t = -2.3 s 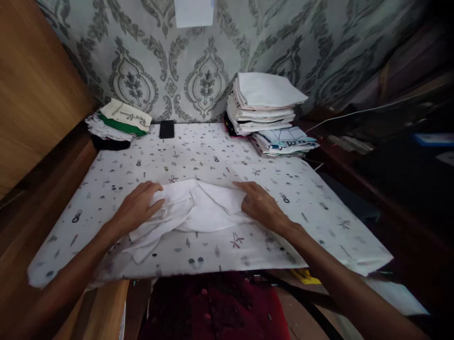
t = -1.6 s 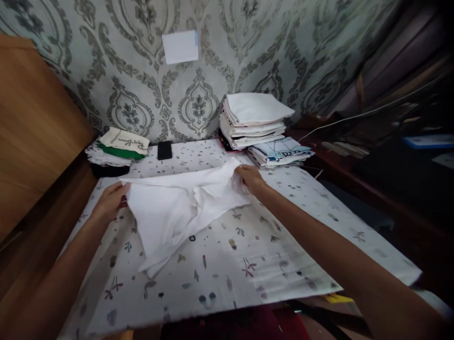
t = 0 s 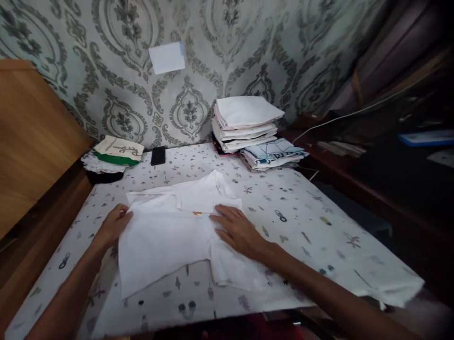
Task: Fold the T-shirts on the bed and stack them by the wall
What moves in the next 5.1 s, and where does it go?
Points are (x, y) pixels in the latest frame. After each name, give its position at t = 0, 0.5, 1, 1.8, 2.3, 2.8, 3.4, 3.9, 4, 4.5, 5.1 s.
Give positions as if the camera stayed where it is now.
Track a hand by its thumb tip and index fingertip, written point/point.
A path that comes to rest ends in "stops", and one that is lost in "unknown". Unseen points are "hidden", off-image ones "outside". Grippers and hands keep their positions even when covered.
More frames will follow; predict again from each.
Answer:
white T-shirt with small orange cartoon print: (182, 227) (184, 228) (185, 216) (181, 219) (178, 222) (177, 226) (177, 227) (182, 223) stops
left hand: (133, 212)/(128, 215) (135, 196)/(138, 191) (140, 178)/(137, 179) (135, 200)/(128, 200) (138, 236)/(136, 235) unknown
right hand: (218, 230)/(210, 220) (215, 198)/(208, 199) (206, 157)/(210, 156) (236, 218)/(241, 221) (239, 256)/(238, 228) (247, 272)/(245, 268) (228, 241)/(223, 243) (124, 306)/(117, 275) (122, 313)/(110, 285) (183, 199)/(181, 191) (210, 188)/(212, 176)

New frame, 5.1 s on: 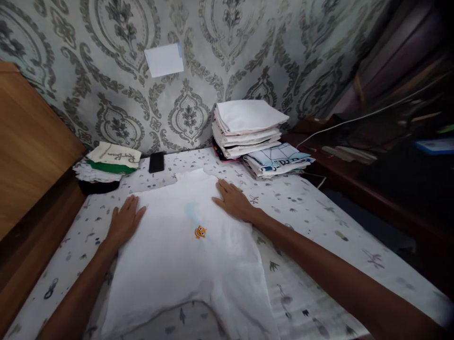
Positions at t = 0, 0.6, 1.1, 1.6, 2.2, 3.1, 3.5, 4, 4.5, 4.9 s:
white T-shirt with small orange cartoon print: (183, 239) (184, 239) (185, 240) (185, 250) (185, 254) (185, 251) (188, 252) stops
left hand: (143, 207)/(138, 197) (133, 212)/(129, 200) (135, 198)/(135, 197) (129, 223)/(133, 222) (130, 228)/(133, 228) (131, 212)/(130, 214) (206, 225)/(207, 221) (214, 223)/(213, 225) (225, 227)/(223, 219) (229, 222)/(228, 224)
right hand: (213, 198)/(215, 185) (208, 175)/(209, 177) (196, 164)/(200, 163) (220, 207)/(220, 201) (231, 219)/(226, 216) (226, 185)/(223, 184) (227, 187)/(222, 182) (226, 182)/(223, 183) (223, 186)/(219, 182) (225, 185)/(223, 184)

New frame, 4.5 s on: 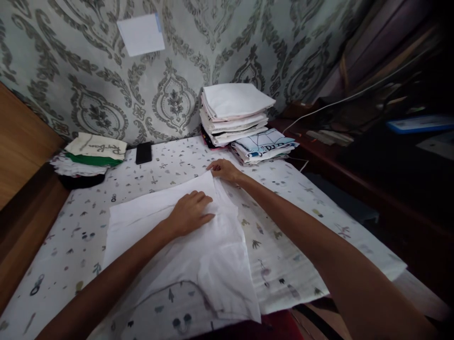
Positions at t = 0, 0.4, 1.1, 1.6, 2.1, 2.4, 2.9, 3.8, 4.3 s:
left hand: (212, 212)/(210, 205) (215, 207)/(215, 209) (199, 189)/(209, 181) (196, 194)/(197, 185) (116, 210)/(116, 202) (116, 206)/(112, 208) (115, 206)/(113, 203) (130, 220)/(124, 205) unknown
right hand: (212, 173)/(208, 170) (214, 172)/(211, 171) (216, 170)/(212, 170) (197, 178)/(194, 167) (192, 190)/(190, 180) (191, 192)/(189, 181) (190, 194)/(189, 180) (191, 194)/(190, 182) (260, 279)/(240, 261)

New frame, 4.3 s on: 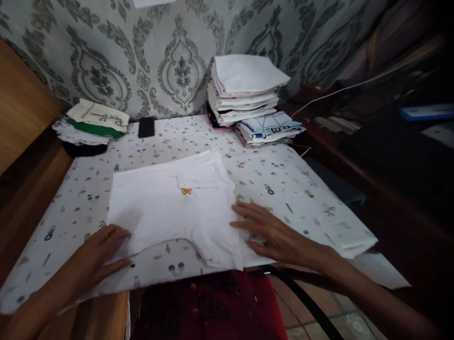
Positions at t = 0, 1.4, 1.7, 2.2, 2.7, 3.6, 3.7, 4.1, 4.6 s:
white T-shirt with small orange cartoon print: (177, 203) (168, 183) (170, 185) (175, 183) (177, 179) stops
right hand: (248, 238)/(233, 224) (213, 176)/(223, 182) (215, 184)/(219, 181) (231, 201)/(228, 178) (235, 189)/(231, 176) (238, 190)/(233, 176) (237, 191)/(233, 176) (243, 191)/(236, 175) (237, 192)/(238, 200)

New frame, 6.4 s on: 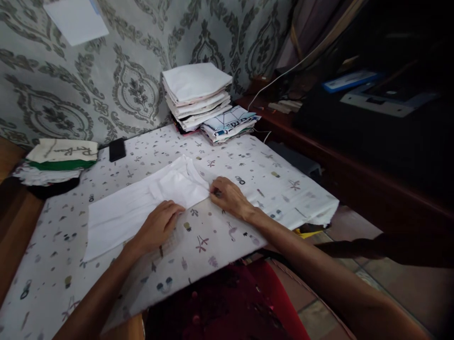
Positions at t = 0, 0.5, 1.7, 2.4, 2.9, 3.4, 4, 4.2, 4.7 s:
left hand: (178, 212)/(187, 209) (173, 218)/(184, 210) (134, 232)/(124, 214) (119, 212)/(124, 207) (133, 191)/(139, 188) (150, 210)/(152, 199) (162, 199)/(156, 193) (160, 195)/(152, 191) (142, 204)/(131, 197)
right hand: (215, 194)/(213, 196) (211, 193)/(208, 191) (155, 209)/(148, 198) (162, 198)/(157, 185) (166, 196)/(162, 188) stops

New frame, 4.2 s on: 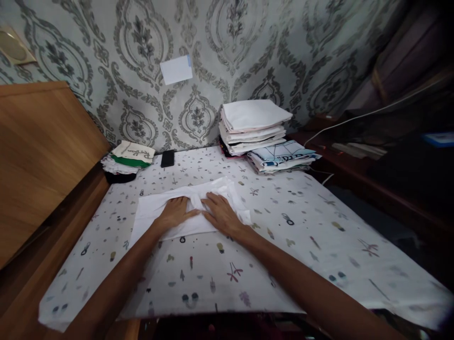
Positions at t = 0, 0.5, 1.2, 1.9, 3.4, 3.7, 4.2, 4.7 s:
left hand: (199, 208)/(190, 202) (181, 210)/(171, 201) (148, 198)/(147, 197) (181, 189)/(183, 187) (141, 200)/(144, 198) (141, 199)/(142, 198) (141, 199)/(138, 198) (160, 182)/(162, 179)
right hand: (204, 211)/(200, 201) (205, 210)/(201, 201) (228, 177)/(226, 178) (228, 177)/(227, 178) (160, 212)/(158, 211) (135, 233)/(137, 221) (137, 238)/(135, 238) (164, 225)/(170, 226)

